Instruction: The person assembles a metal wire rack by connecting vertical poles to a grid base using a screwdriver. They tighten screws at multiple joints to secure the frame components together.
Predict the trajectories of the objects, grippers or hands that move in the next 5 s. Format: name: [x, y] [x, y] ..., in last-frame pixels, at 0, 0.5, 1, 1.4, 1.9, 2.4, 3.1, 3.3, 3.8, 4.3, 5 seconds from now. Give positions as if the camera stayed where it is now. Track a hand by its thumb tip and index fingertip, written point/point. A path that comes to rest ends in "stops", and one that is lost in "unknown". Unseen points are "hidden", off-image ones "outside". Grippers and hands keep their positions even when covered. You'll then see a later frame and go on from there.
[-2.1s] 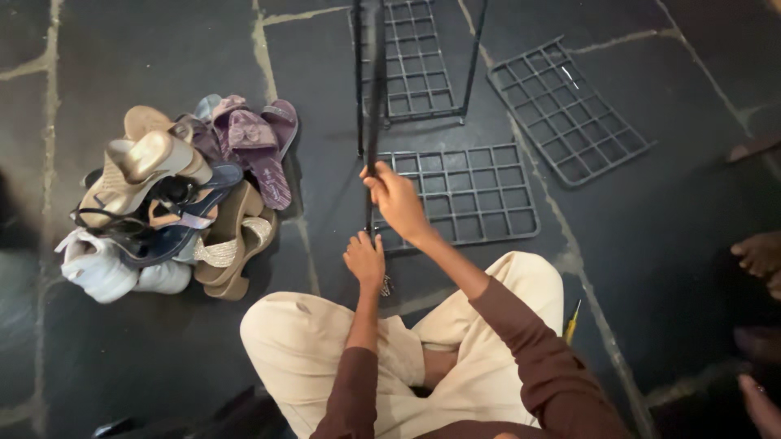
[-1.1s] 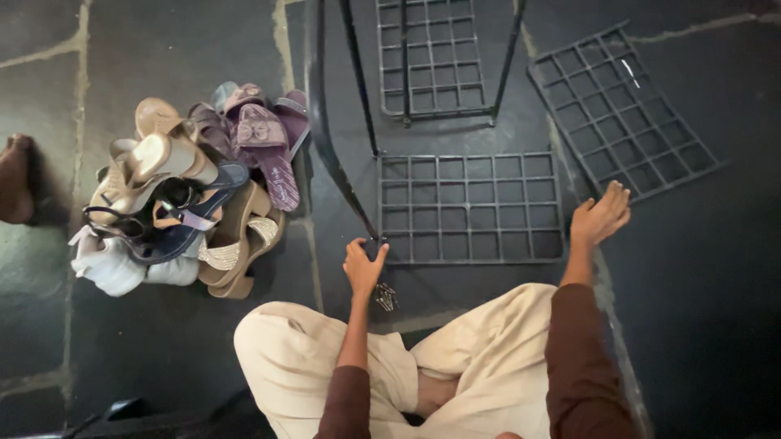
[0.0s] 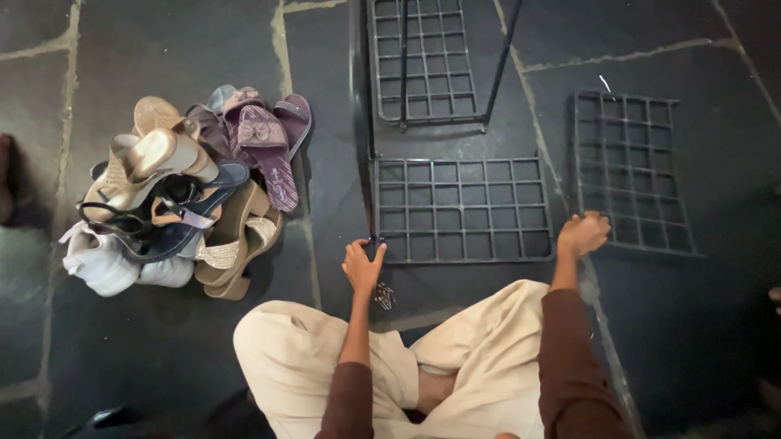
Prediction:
black U-shaped metal side frame: [361, 122] [344, 81] [313, 82] [321, 82] [334, 134] stops
black U-shaped metal side frame: [503, 61] [503, 61] [537, 30] [695, 18] outside outside [739, 85] [698, 78] [736, 170] [712, 157] [748, 217]
dark grid shelf panel: [423, 59] [423, 59] [439, 50] [483, 75] [524, 202] [482, 225] [458, 215] [458, 215] [458, 216] [462, 225] [466, 226]
left hand: [384, 245]/[364, 242] [379, 242]/[360, 240] [374, 237]/[362, 237] [377, 232]/[363, 231] [425, 234]/[425, 228] [434, 259]/[420, 229] [429, 254]/[413, 230] [430, 255]/[413, 230] [430, 253]/[414, 229] [436, 265]/[424, 240] [446, 264]/[431, 235]
right hand: [577, 213]/[592, 213] [531, 114]/[546, 104] [526, 65]/[522, 69] [645, 78]/[636, 86] [709, 174]/[706, 178] [681, 152]/[669, 149] [612, 136]/[596, 134] [602, 142]/[594, 131] [601, 225]/[588, 208] [564, 231]/[569, 228] [578, 234]/[579, 234]

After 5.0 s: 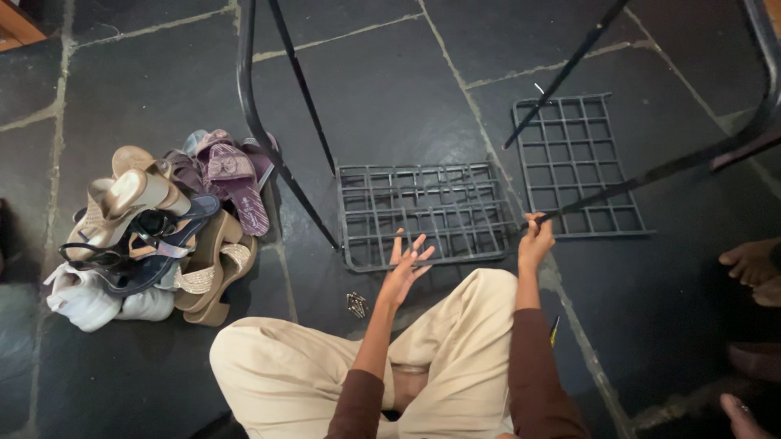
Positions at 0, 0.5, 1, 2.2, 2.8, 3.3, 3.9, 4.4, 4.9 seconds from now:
black U-shaped metal side frame: [665, 171] [687, 201] [678, 190] [655, 139] [652, 142] [663, 150] [679, 139] [731, 118] [621, 34]
dark grid shelf panel: [427, 216] [439, 216] [437, 216] [397, 236] [408, 243] [408, 252] [428, 245] [466, 186] [454, 107]
left hand: [413, 253]/[399, 229] [412, 262]/[398, 240] [414, 264]/[401, 242] [306, 409]/[323, 324] [420, 317]/[414, 305] [368, 277]/[353, 267] [372, 280]/[359, 264] [378, 239]/[366, 222] [384, 162]/[375, 151]
right hand: [533, 212]/[534, 213] [542, 216]/[543, 214] [543, 213]/[544, 212] [534, 209]/[539, 207] [535, 212]/[538, 208] [542, 210]/[541, 210] [541, 206]/[545, 202] [578, 178]/[574, 174] [560, 117]/[558, 115]

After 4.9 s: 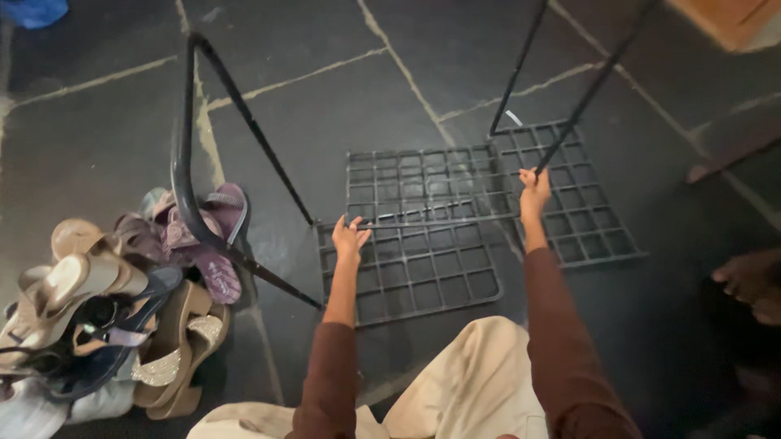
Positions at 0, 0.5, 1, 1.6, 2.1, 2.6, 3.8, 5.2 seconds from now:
black U-shaped metal side frame: [185, 201] [185, 201] [185, 201] [219, 239] [225, 261] [204, 288] [167, 306] [191, 241]
black U-shaped metal side frame: [592, 88] [616, 96] [548, 113] [475, 180] stops
dark grid shelf panel: [409, 262] [409, 262] [409, 262] [402, 277] [396, 282] [389, 293] [381, 350] [380, 348]
dark grid shelf panel: [427, 187] [422, 155] [407, 208] [384, 314] stops
left hand: [356, 218]/[345, 206] [383, 227]/[379, 214] [320, 341]/[309, 332] [340, 343]/[314, 319] [328, 354]/[328, 343] [314, 365]/[313, 358] [273, 398]/[269, 388] [272, 401]/[269, 389]
right hand: [534, 162]/[531, 159] [526, 153]/[532, 144] [522, 164]/[545, 148] [438, 305]/[445, 290] [439, 320]/[437, 315] [425, 331]/[434, 306] [423, 354]/[418, 346] [421, 359]/[422, 347]

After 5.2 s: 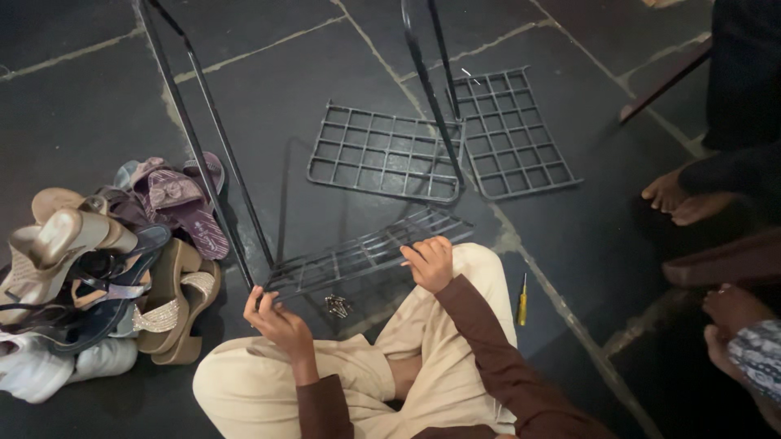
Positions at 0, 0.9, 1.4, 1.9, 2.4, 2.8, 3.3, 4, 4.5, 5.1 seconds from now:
black U-shaped metal side frame: [195, 146] [201, 166] [216, 172] [216, 172] [216, 172] [216, 172] [216, 172] [222, 175] [225, 184] [234, 185]
dark grid shelf panel: [366, 254] [353, 263] [345, 247] [350, 243] [350, 243] [350, 243] [350, 243] [363, 236] [373, 226] [376, 226]
left hand: [275, 306]/[272, 292] [263, 280]/[257, 270] [335, 282]/[330, 280] outside [132, 198]/[133, 207] [46, 211]/[67, 221] [242, 259]/[232, 253] [281, 277]/[269, 265] [284, 275]/[276, 264] [287, 275]/[280, 264]
right hand: [403, 261]/[403, 249] [391, 240]/[389, 231] [353, 175]/[354, 170] [344, 105]/[345, 108] [288, 408]/[281, 397] outside [346, 307]/[341, 311] [291, 262]/[288, 253] [309, 264]/[298, 253] [296, 262]/[295, 257]

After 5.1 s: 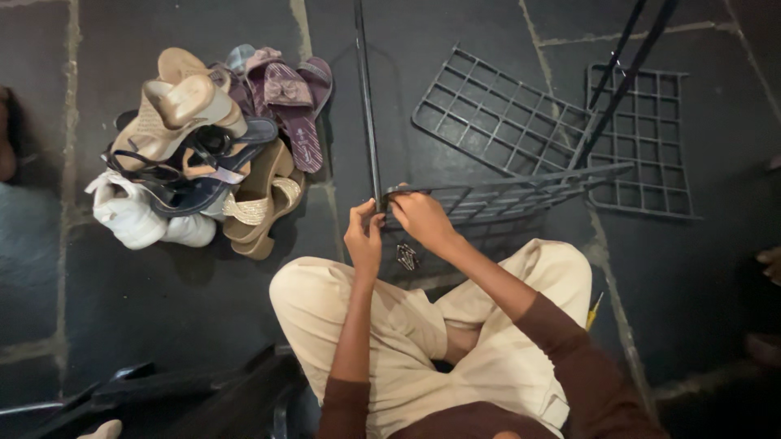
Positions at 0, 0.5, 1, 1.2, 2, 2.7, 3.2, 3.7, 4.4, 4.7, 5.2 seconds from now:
black U-shaped metal side frame: [369, 107] [370, 112] [368, 110] [360, 107] [373, 5] [542, 124] [540, 162] [563, 146] [569, 142] [575, 140] [560, 149]
dark grid shelf panel: [506, 198] [506, 196] [496, 196] [486, 196] [452, 179] [419, 216] [365, 219] [362, 199] stops
yellow-handled screwdriver: [593, 312] [593, 312] [593, 312] [593, 312] [636, 305] [627, 274] [513, 227] [491, 209] [465, 207] [455, 204] [428, 226]
left hand: [375, 214]/[372, 201] [377, 214]/[373, 202] [372, 210]/[364, 199] [364, 212]/[368, 202] [356, 3]/[345, 27] [404, 132]/[409, 147] [410, 245]/[404, 214] [414, 248]/[421, 217] [416, 233]/[425, 201] [407, 235]/[402, 228] [404, 231]/[406, 228]
right hand: [394, 206]/[392, 200] [398, 212]/[393, 197] [568, 251]/[568, 246] [586, 287]/[596, 299] [630, 314]/[638, 313] [628, 285]/[630, 278] [530, 234]/[505, 215] [511, 217]/[478, 201] [491, 216]/[462, 203] [483, 210]/[455, 194] [454, 206]/[440, 194]

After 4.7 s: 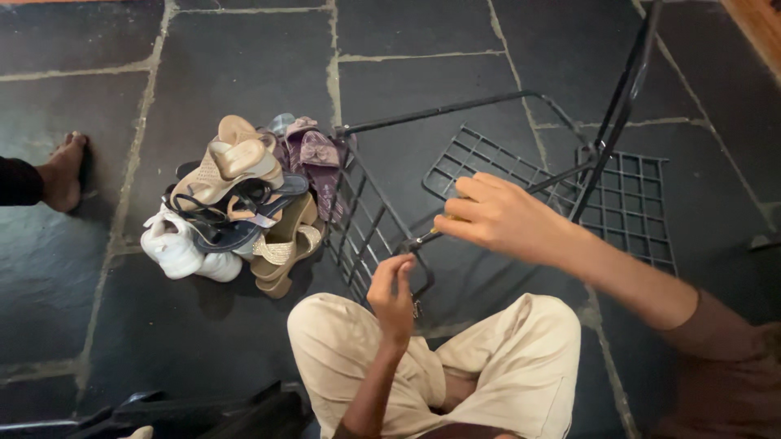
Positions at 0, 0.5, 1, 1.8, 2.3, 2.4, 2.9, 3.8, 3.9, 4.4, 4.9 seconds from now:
black U-shaped metal side frame: [537, 188] [527, 194] [528, 201] [506, 192] [532, 199] [539, 196] [530, 199] [551, 182] [550, 184] [534, 201] [537, 176]
yellow-handled screwdriver: [439, 228] [418, 244] [416, 245] [410, 242] [428, 239] [432, 239] [431, 237] [445, 233] [445, 234] [439, 235] [450, 235]
left hand: [404, 261]/[400, 255] [401, 258]/[404, 256] [399, 259]/[405, 255] [397, 257]/[404, 250] [405, 259]/[412, 252] [407, 259]/[414, 252] [415, 255]/[414, 248] [418, 255]/[417, 247] stops
right hand: [463, 237]/[442, 223] [440, 232]/[429, 221] [442, 229]/[450, 227] [433, 233]/[442, 228] [438, 240]/[455, 229] [436, 239]/[463, 227] [449, 226]/[472, 221] [452, 233]/[460, 225] [452, 234]/[473, 222] [463, 227]/[472, 221] [464, 235]/[477, 236]

